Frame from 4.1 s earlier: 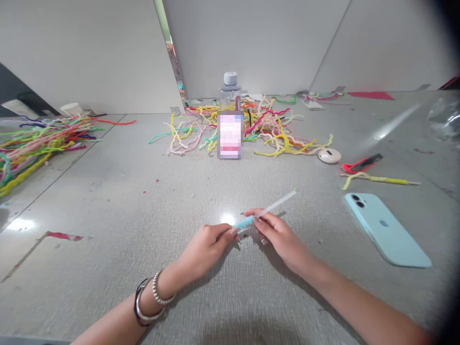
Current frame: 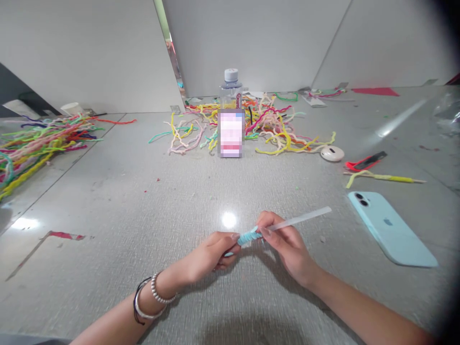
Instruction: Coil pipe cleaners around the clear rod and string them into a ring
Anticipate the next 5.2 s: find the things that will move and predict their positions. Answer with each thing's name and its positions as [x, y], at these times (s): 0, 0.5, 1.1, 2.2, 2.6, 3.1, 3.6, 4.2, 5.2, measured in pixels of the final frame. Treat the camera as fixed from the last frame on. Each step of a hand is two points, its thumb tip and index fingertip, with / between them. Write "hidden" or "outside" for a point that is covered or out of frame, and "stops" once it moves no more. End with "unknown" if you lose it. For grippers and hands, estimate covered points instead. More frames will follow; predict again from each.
clear plastic rod: [280, 225] [295, 241] [277, 219] [277, 219] [270, 241] [263, 236] [286, 202] [282, 203] [246, 228]
light blue pipe cleaner coil: [249, 237] [247, 239] [252, 232] [252, 232] [234, 244] [232, 249] [228, 231] [224, 212] [223, 213]
left hand: [239, 236]/[227, 255] [239, 232]/[227, 254] [243, 241]/[238, 255] [249, 250]/[244, 248] [248, 246]/[250, 244] [247, 252]/[243, 250] [231, 224]/[227, 225] [219, 209]/[221, 194] [249, 242]/[252, 243]
right hand: [264, 228]/[263, 240] [264, 239]/[261, 250] [264, 220]/[260, 229] [267, 217]/[251, 231] [253, 242]/[237, 228] [251, 238]/[245, 239] [297, 189]/[292, 201] [292, 190]/[287, 199] [261, 193]/[252, 188]

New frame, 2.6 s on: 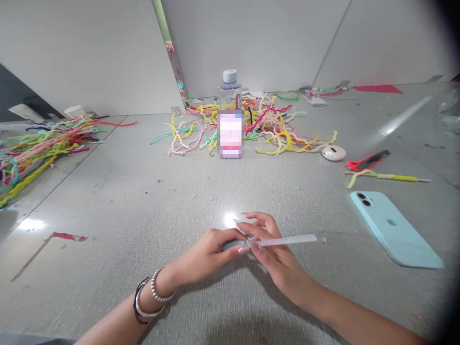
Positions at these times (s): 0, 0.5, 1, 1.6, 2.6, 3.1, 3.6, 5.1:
clear plastic rod: [270, 242] [262, 237] [285, 203] [281, 204] [246, 229] [248, 226] [250, 228] [250, 230]
light blue pipe cleaner coil: [234, 245] [232, 250] [228, 232] [224, 213] stops
left hand: [247, 247]/[250, 245] [247, 253]/[243, 251] [231, 225]/[228, 226] [219, 210]/[220, 195] [249, 243]/[252, 244] [246, 237]/[245, 235] [245, 239]/[244, 236] [245, 241]/[241, 238]
right hand: [253, 243]/[236, 229] [250, 239]/[244, 240] [297, 190]/[291, 202] [292, 190]/[287, 200] [261, 194]/[252, 189] unknown

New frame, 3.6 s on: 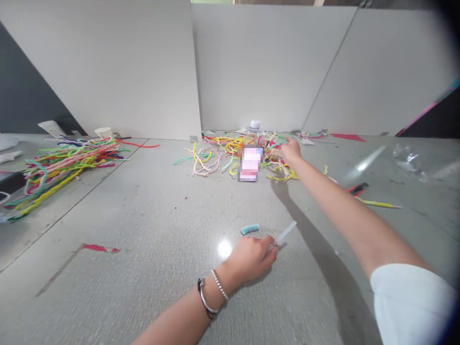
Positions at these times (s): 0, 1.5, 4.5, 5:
cream pipe cleaner: hidden hidden [300, 173] [355, 108]
tangle of multicolored pipe cleaners: [277, 157] [283, 156] [286, 174] [304, 160]
right hand: [280, 142]/[285, 135] [288, 149]/[290, 150] [294, 175]/[295, 178] [356, 118]/[344, 104]

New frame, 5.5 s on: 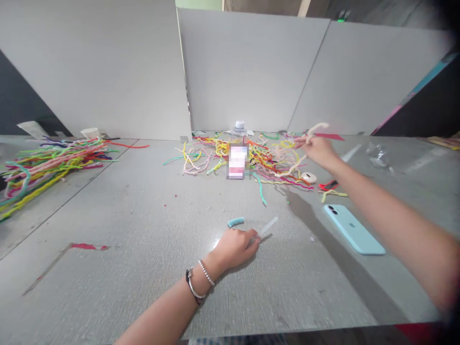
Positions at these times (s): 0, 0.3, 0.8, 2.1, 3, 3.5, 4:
clear plastic rod: [259, 234] [260, 234] [260, 233] [260, 233] [256, 219] [252, 217] [258, 226]
cream pipe cleaner: [308, 137] [358, 99] [393, 99] [327, 162] [273, 251] [271, 257] [279, 260]
tangle of multicolored pipe cleaners: [277, 161] [286, 157] [291, 164] [276, 168] stops
left hand: [257, 241]/[252, 244] [257, 241]/[252, 244] [257, 240]/[253, 243] [257, 240]/[253, 244] [254, 229]/[253, 218] [243, 228]/[244, 215] [249, 233]/[253, 230]
right hand: [304, 147]/[294, 149] [356, 123]/[349, 108] [381, 103]/[374, 83] [320, 147]/[312, 160] [266, 220]/[268, 242] [261, 238]/[255, 251] [261, 239]/[256, 249]

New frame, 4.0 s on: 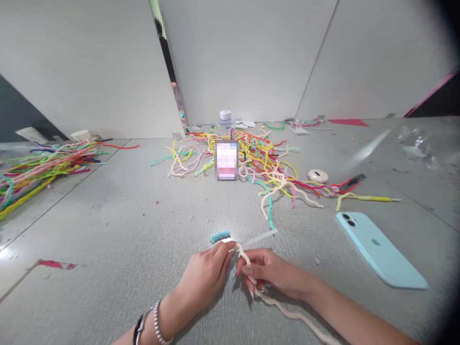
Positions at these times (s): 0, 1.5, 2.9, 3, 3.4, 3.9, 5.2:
clear plastic rod: [243, 244] [248, 262] [249, 259] [249, 258] [246, 257] [246, 254] [242, 253]
cream pipe cleaner: [264, 298] [284, 296] [288, 300] [287, 301] [288, 305] [291, 301] [295, 301]
left hand: [230, 255]/[237, 248] [247, 281]/[233, 274] [242, 267]/[224, 283] [243, 267]/[226, 284] [245, 269]/[231, 290] [242, 264]/[236, 286] [235, 252]/[228, 279]
right hand: [241, 268]/[237, 278] [242, 253]/[249, 266] [246, 269]/[233, 260] [250, 272]/[233, 259] [250, 265]/[236, 262] [247, 263]/[240, 257] [245, 274]/[241, 259]

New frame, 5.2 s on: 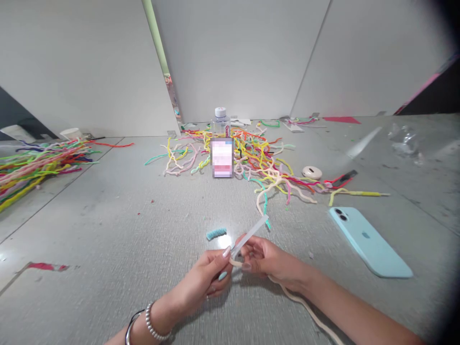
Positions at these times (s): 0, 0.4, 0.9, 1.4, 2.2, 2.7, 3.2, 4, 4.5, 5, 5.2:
clear plastic rod: [237, 249] [239, 254] [235, 248] [242, 256] [246, 268] [266, 332] [236, 263] [241, 247] [246, 255] stops
cream pipe cleaner: [289, 294] [290, 294] [291, 295] [308, 311] [326, 332] [297, 310] [296, 323] [262, 274] [267, 293] [271, 289] [271, 289]
left hand: [230, 249]/[224, 275] [245, 270]/[231, 278] [229, 247]/[223, 272] [236, 256]/[227, 283] [236, 258]/[221, 289] [247, 308]/[228, 334] [230, 260]/[228, 280] [226, 252]/[226, 264] [236, 263]/[231, 264] [235, 261]/[227, 265] [234, 259]/[225, 268]
right hand: [241, 269]/[237, 255] [239, 268]/[236, 258] [239, 267]/[235, 255] [234, 278]/[234, 262] [232, 283]/[233, 288] [244, 303]/[256, 310] [242, 263]/[243, 272] [239, 263]/[234, 247] [243, 255]/[235, 254] [240, 253]/[246, 260] [240, 254]/[246, 259]

